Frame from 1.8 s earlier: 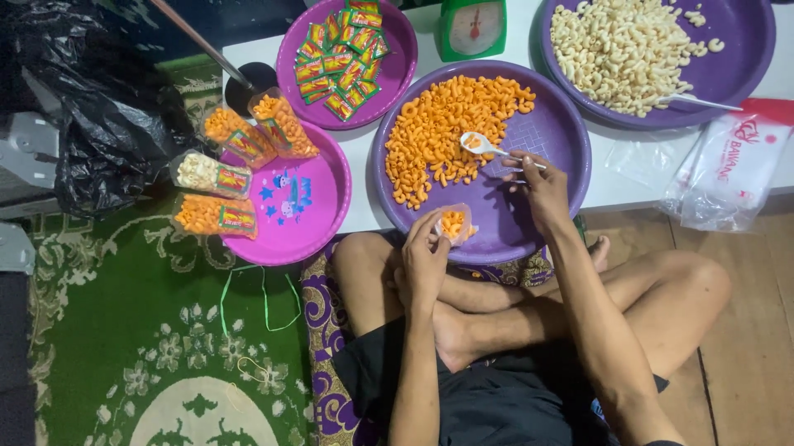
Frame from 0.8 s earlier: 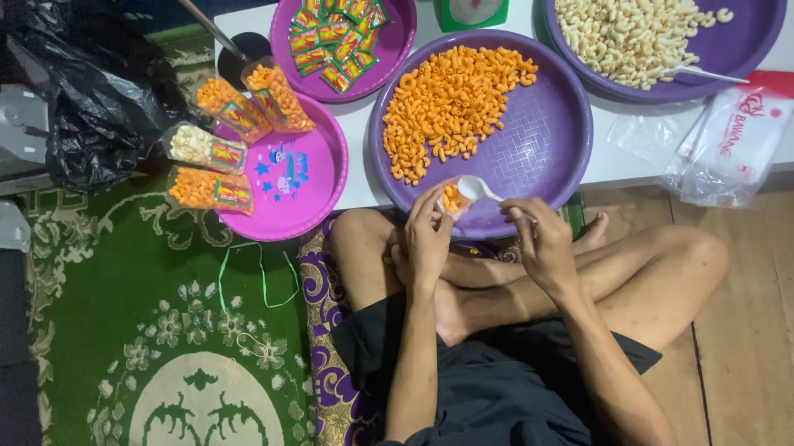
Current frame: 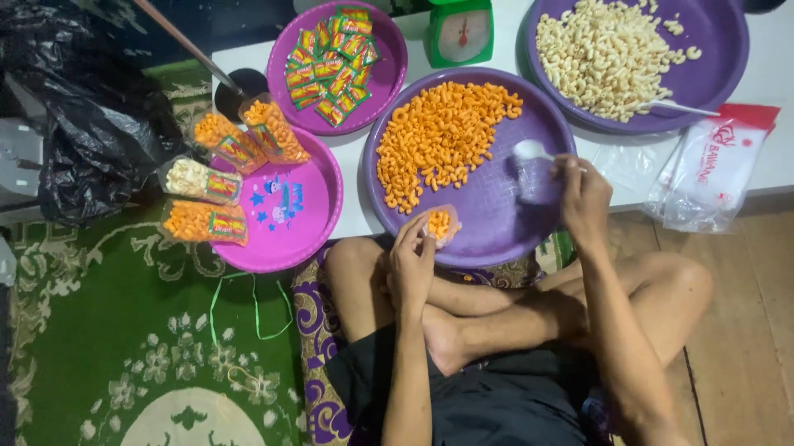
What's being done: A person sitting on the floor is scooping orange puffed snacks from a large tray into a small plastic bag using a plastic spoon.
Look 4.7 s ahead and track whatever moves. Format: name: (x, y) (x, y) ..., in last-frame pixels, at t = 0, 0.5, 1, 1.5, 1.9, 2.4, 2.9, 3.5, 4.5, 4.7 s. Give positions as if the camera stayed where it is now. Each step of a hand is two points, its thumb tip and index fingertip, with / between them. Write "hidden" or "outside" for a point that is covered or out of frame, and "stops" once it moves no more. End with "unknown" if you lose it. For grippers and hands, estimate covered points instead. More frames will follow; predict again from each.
white plastic spoon: (543, 155) (505, 115) (499, 131) (503, 140) (501, 146) (502, 150) (477, 206) (463, 220) (495, 137) (490, 139)
right hand: (571, 160)/(555, 161) (525, 113)/(510, 110) (537, 138)/(522, 132) (544, 149)/(530, 142) (540, 157)/(526, 148) (541, 159)/(526, 152) (516, 212)/(501, 207) (492, 228)/(479, 225) (528, 138)/(511, 135) (527, 146)/(512, 142)

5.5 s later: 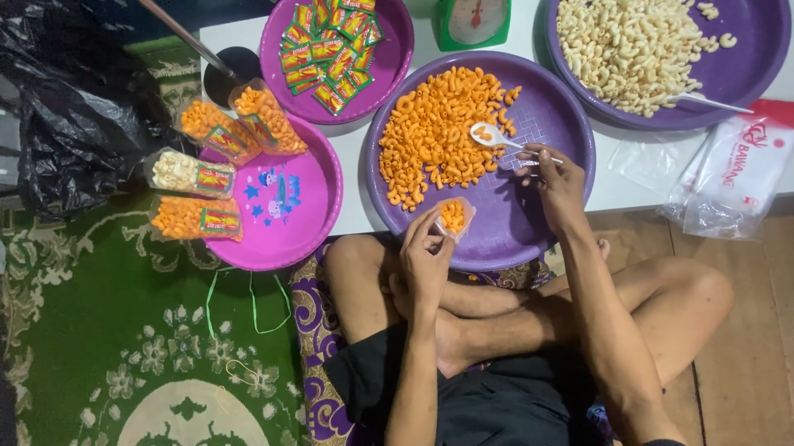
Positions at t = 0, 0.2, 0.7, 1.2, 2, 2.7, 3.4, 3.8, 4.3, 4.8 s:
white plastic spoon: (504, 141) (505, 142) (483, 221) (487, 226) (480, 228) (538, 179) (481, 142) (490, 143) (501, 153) (479, 157)
right hand: (545, 151)/(529, 146) (551, 151)/(535, 145) (506, 244)/(495, 233) (509, 248)/(496, 238) (506, 236)/(495, 234) (583, 190)/(556, 193) (514, 145)/(499, 142) (526, 151)/(509, 146) (543, 155)/(525, 155) (512, 161)/(496, 157)

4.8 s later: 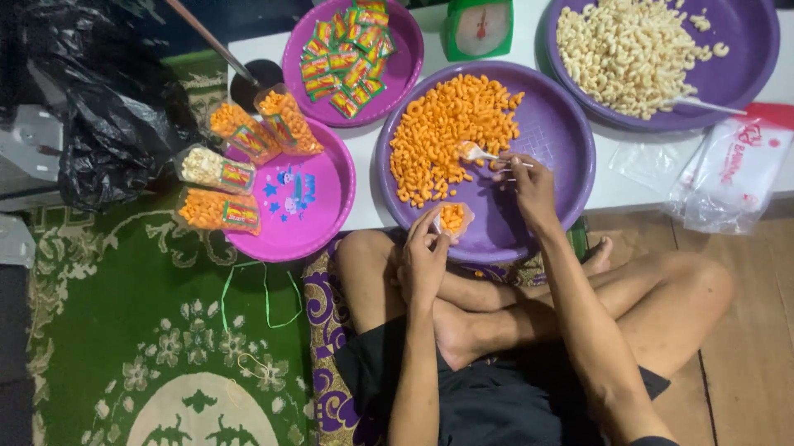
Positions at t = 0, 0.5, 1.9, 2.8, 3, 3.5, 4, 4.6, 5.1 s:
white plastic spoon: (485, 155) (506, 157) (491, 153) (495, 188) (482, 212) (484, 218) stops
right hand: (517, 159)/(501, 155) (542, 159)/(526, 160) (527, 161)/(513, 155) (543, 191)/(526, 188) (516, 224)/(500, 216) (513, 227)/(502, 224) (502, 226)/(493, 226) (505, 218)/(498, 222) (505, 214)/(498, 222)

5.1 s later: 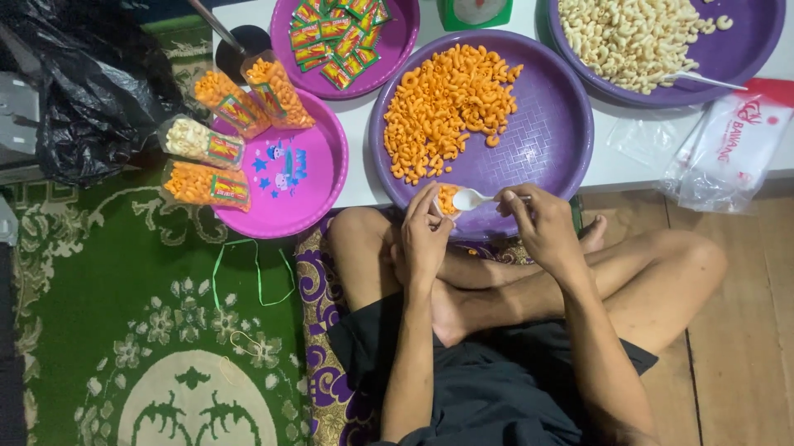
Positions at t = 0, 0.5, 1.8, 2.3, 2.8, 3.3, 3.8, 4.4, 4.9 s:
white plastic spoon: (483, 199) (468, 199) (500, 119) (507, 129) (487, 186) (474, 197) (480, 145) (499, 173) (472, 192)
right hand: (508, 194)/(501, 203) (488, 196)/(482, 203) (540, 125)/(525, 123) (547, 136)/(532, 134) (527, 195)/(510, 192) (505, 201)/(491, 200) (510, 143)/(496, 150) (549, 173)/(530, 173) (498, 194)/(489, 198)

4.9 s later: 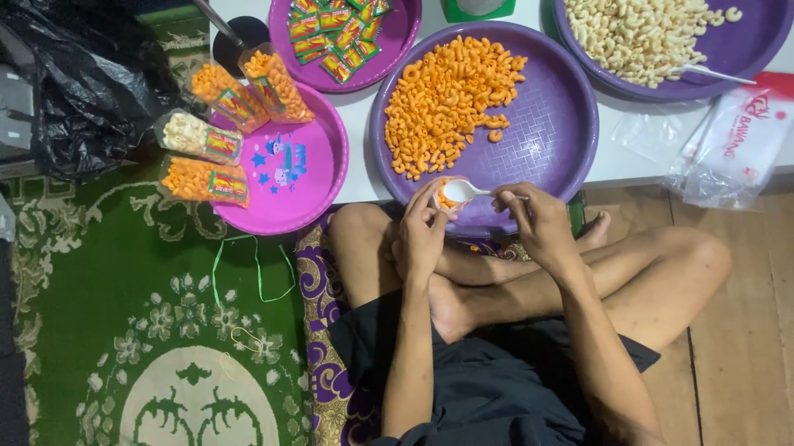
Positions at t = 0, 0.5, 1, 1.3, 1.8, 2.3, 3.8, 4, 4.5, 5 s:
white plastic spoon: (476, 192) (514, 165) (489, 121) (490, 120) (493, 119) (503, 124) (548, 136) (498, 122) (498, 116) (507, 126)
left hand: (445, 216)/(444, 181) (433, 218)/(438, 185) (432, 220)/(439, 187) (444, 213)/(446, 183) (444, 212)/(443, 186) (447, 215)/(440, 182) (442, 213)/(441, 179) (444, 207)/(441, 180) (446, 204)/(445, 180) (448, 197)/(451, 173)
right hand: (503, 194)/(494, 198) (550, 152)/(534, 165) (510, 118)/(497, 120) (515, 121)/(502, 118) (528, 126)/(513, 120) (542, 133)/(527, 129) (574, 136)/(562, 140) (526, 123)/(510, 122) (531, 128)/(519, 119) (550, 139)/(535, 130)

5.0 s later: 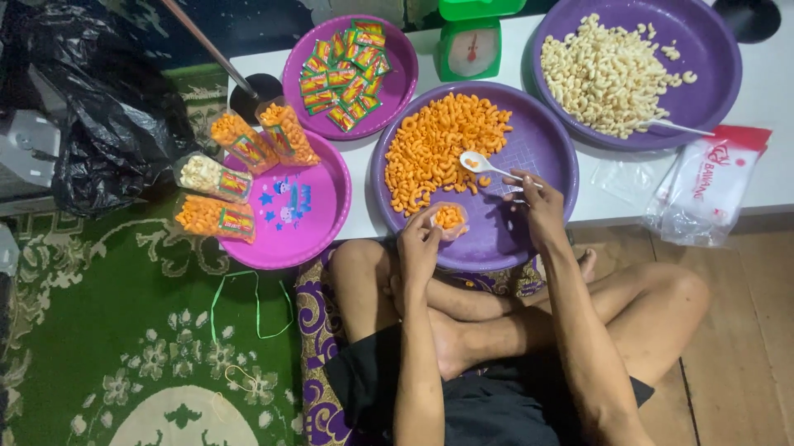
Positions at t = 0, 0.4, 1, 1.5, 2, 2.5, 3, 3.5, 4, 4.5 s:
white plastic spoon: (490, 167) (475, 199) (469, 219) (498, 170) (472, 157) (480, 162) (487, 171) (494, 166) (491, 170) (472, 207)
right hand: (528, 178)/(515, 170) (519, 204)/(506, 200) (507, 218)/(492, 219) (531, 161)/(519, 169) (502, 161)/(488, 159) (515, 165)/(502, 162) (530, 174)/(514, 172) (535, 174)/(520, 171) (532, 175)/(518, 172) (516, 199)/(502, 200)

